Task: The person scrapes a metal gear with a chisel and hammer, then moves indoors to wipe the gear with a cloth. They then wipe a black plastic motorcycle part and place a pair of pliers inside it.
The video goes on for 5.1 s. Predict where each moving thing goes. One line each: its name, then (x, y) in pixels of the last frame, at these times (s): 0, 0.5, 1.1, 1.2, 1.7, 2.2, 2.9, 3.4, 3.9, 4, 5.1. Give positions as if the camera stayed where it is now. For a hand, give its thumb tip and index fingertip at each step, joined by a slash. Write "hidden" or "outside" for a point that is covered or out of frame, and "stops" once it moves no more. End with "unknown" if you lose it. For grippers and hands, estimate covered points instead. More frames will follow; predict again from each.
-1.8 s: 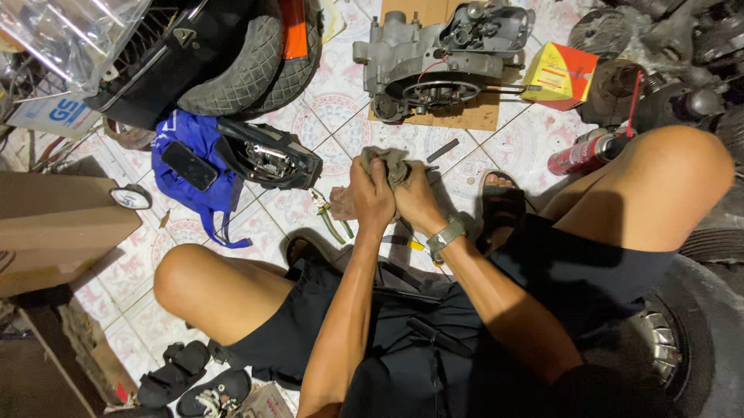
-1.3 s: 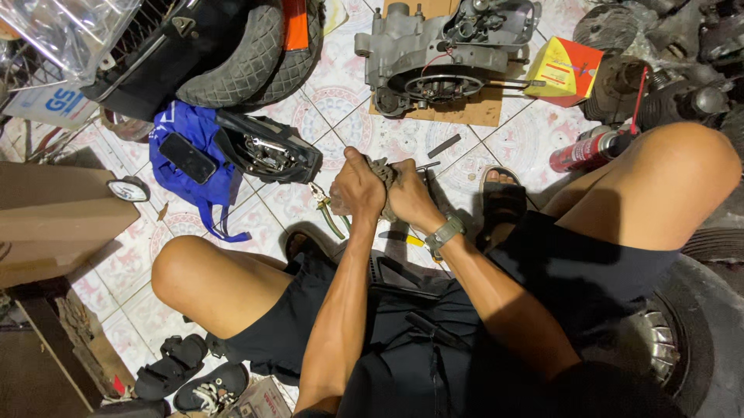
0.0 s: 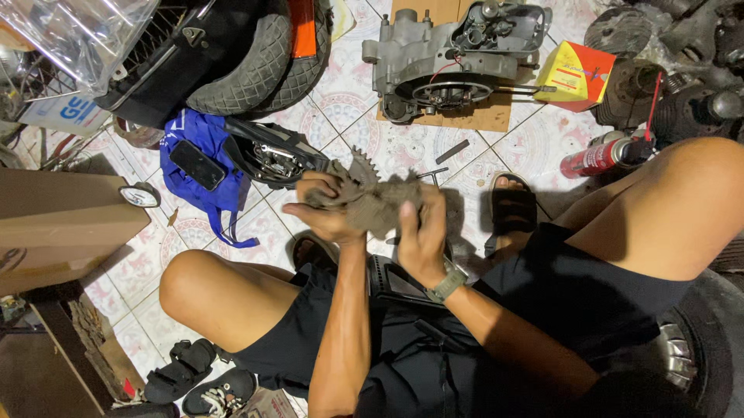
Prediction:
metal gear on a shaft: (359, 174) (365, 176) (362, 177) (362, 178) (338, 183) (342, 186) (367, 202) (325, 192) (331, 191) (340, 185) (381, 184)
dirty gray-brown rag: (379, 207) (373, 203) (354, 212) (354, 213) (343, 225) (347, 203) (378, 203) (383, 233) (385, 209) (395, 192) (371, 203)
left hand: (285, 216)/(334, 204) (279, 214)/(336, 202) (279, 235)/(332, 213) (280, 235)/(332, 212) (270, 199)/(309, 189) (293, 194)/(322, 189) (284, 185)/(318, 206) (281, 179)/(293, 193) (288, 192)/(294, 192) (280, 190)/(301, 191) (279, 189)/(328, 192)
right hand: (405, 209)/(407, 206) (392, 218)/(404, 231) (387, 256)/(395, 235) (385, 252)/(399, 240) (362, 256)/(353, 256) (370, 199)/(368, 191) (381, 219)/(364, 188) (382, 269)/(387, 222) (407, 231)/(407, 229) (403, 218)/(402, 216) (396, 207)/(391, 204)

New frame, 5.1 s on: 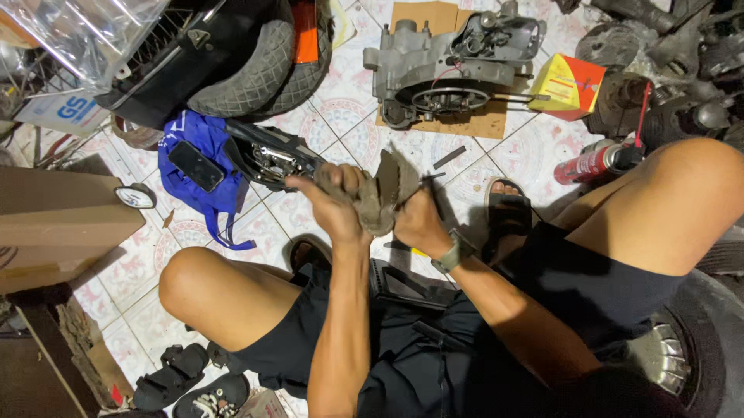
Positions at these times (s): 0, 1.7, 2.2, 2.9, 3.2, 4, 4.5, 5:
metal gear on a shaft: (386, 183) (347, 165) (331, 164) (378, 166) (385, 161) hidden hidden (366, 175)
dirty gray-brown rag: (375, 202) (422, 178) (538, 171) (394, 180) (417, 161) (399, 163) (396, 173) (368, 185)
left hand: (288, 184)/(335, 189) (331, 172)/(339, 169) (312, 169)/(327, 175) (371, 173)/(371, 177) (391, 177)/(387, 175) (358, 173)/(364, 158) (362, 173)/(375, 184) (313, 177)/(342, 176)
right hand: (398, 207)/(394, 204) (464, 197)/(468, 200) (565, 188)/(535, 155) (391, 192)/(388, 191) (421, 178)/(423, 171) (423, 178)/(422, 177) (408, 202)/(413, 199) (389, 200)/(381, 194)

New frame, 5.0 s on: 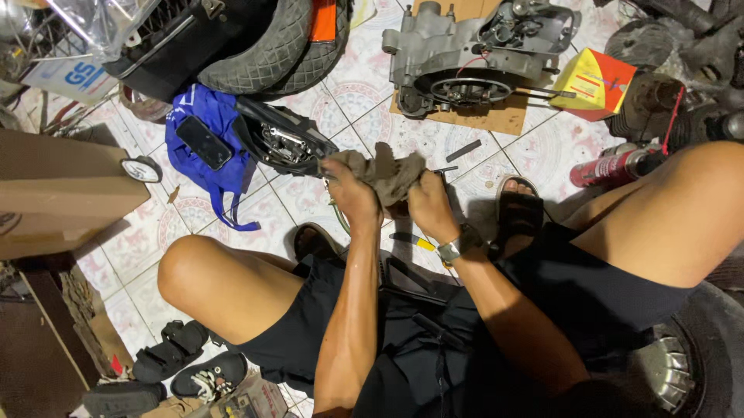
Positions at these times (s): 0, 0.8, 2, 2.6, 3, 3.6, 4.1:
metal gear on a shaft: (382, 163) (367, 180) (362, 167) (368, 171) hidden hidden hidden
dirty gray-brown rag: (384, 173) (394, 166) (404, 176) (396, 175) (322, 161) (285, 151) (276, 144)
left hand: (329, 161)/(358, 163) (352, 178)/(356, 187) (346, 178)/(345, 187) (345, 155)/(352, 172) (279, 129)/(290, 155) (262, 126)/(261, 144) (253, 125)/(249, 138)
right hand: (404, 190)/(396, 183) (404, 180)/(400, 182) (402, 188)/(406, 181) (402, 179)/(406, 175) (331, 181)/(315, 137) (300, 165)/(292, 140) (281, 154)/(282, 134)

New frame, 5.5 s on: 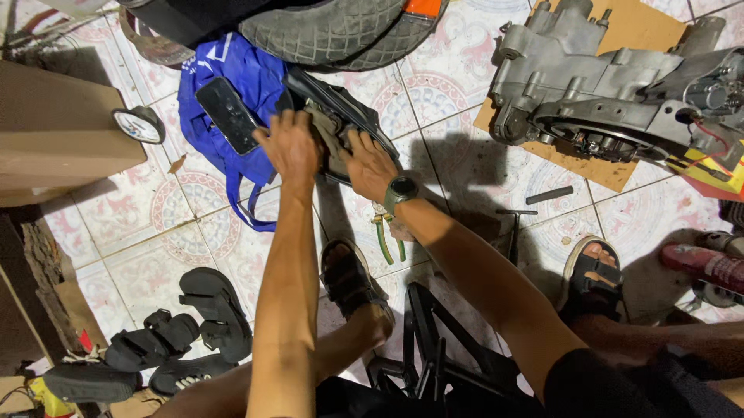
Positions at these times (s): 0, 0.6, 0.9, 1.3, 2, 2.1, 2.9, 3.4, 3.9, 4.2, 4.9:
dirty gray-brown rag: (329, 137) (324, 123) (327, 124) (311, 109) (324, 125) (326, 124) (328, 125) (337, 138) stops
pinkish-brown cloth: (429, 226) (429, 226) (429, 226) (429, 226) (429, 226) (429, 226) (429, 226) (429, 226) (429, 226) (438, 224) (464, 225)
left hand: (304, 130)/(307, 122) (301, 100)/(293, 106) (289, 103)/(279, 105) (300, 125)/(283, 116) (296, 128)/(278, 105) (296, 132)/(276, 108) (307, 151)/(319, 130) (322, 152)/(305, 143) (361, 215)/(354, 217) (383, 229)/(368, 229) (380, 229)/(362, 233)
right hand: (349, 169)/(343, 160) (340, 164)/(343, 149) (357, 162)/(358, 147) (330, 150)/(348, 110) (327, 146)/(343, 123) (329, 143)/(343, 125) (354, 161)/(358, 121) (426, 163)/(412, 151) (513, 209)/(504, 195) (460, 254)/(465, 239) (480, 234)/(482, 236)

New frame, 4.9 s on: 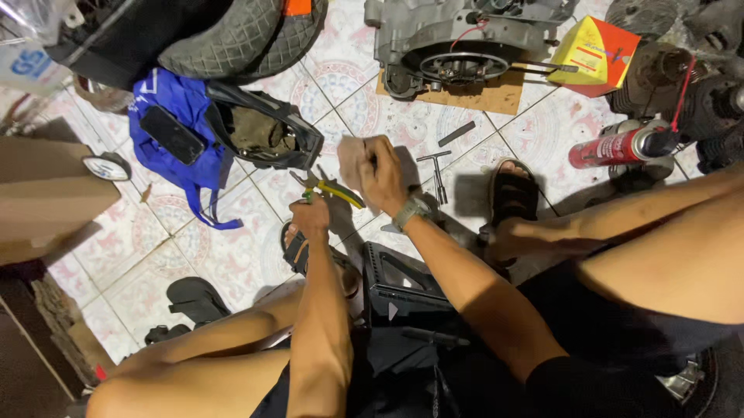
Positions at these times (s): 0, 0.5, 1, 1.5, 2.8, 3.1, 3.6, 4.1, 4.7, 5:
pinkish-brown cloth: (356, 161) (382, 110) (358, 148) (402, 179) (435, 160) (400, 151) (388, 163) (380, 176) stops
pliers with green and yellow handles: (317, 189) (309, 136) (328, 136) (353, 132) (319, 152) (374, 158) (349, 156) (330, 161) (332, 150) (339, 157)
left hand: (315, 198)/(303, 207) (298, 171)/(301, 170) (323, 163)/(322, 156) (346, 156)/(347, 152) (342, 153)/(349, 137) (379, 158)/(394, 172) (366, 159)/(380, 168) (343, 154)/(361, 165) (341, 161)/(359, 151) (340, 159)/(357, 146)
right hand: (364, 162)/(368, 163) (408, 79)/(395, 76) (340, 167)/(349, 137) (372, 165)/(371, 181) (463, 159)/(447, 130) (398, 164)/(404, 144) (392, 170)/(373, 189) (377, 189)/(367, 182) (376, 186)/(374, 157) (375, 200)/(375, 160)

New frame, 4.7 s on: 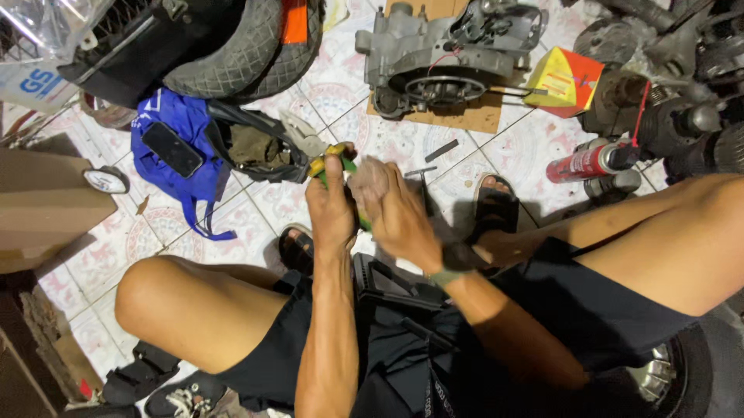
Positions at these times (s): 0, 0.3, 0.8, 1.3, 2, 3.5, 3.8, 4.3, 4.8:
pinkish-brown cloth: (370, 182) (370, 187) (423, 158) (379, 133) (318, 164) (253, 210) (271, 197) (273, 192) (278, 197)
pliers with green and yellow handles: (328, 159) (334, 163) (313, 156) (346, 167) (281, 183) (229, 244) (242, 228) (244, 222) (248, 224)
left hand: (336, 170)/(352, 163) (335, 167)/(350, 156) (327, 155)/(334, 141) (373, 167)/(369, 157) (297, 172)/(291, 185) (235, 221)/(240, 243) (251, 206)/(256, 230) (255, 204)/(257, 222) (259, 208)/(261, 225)
right hand: (367, 191)/(365, 166) (366, 204)/(366, 169) (402, 180)/(400, 153) (377, 154)/(379, 165) (414, 228)/(424, 233) (298, 186)/(305, 175) (388, 194)/(392, 193) (433, 202)/(435, 206) (423, 202)/(430, 209)

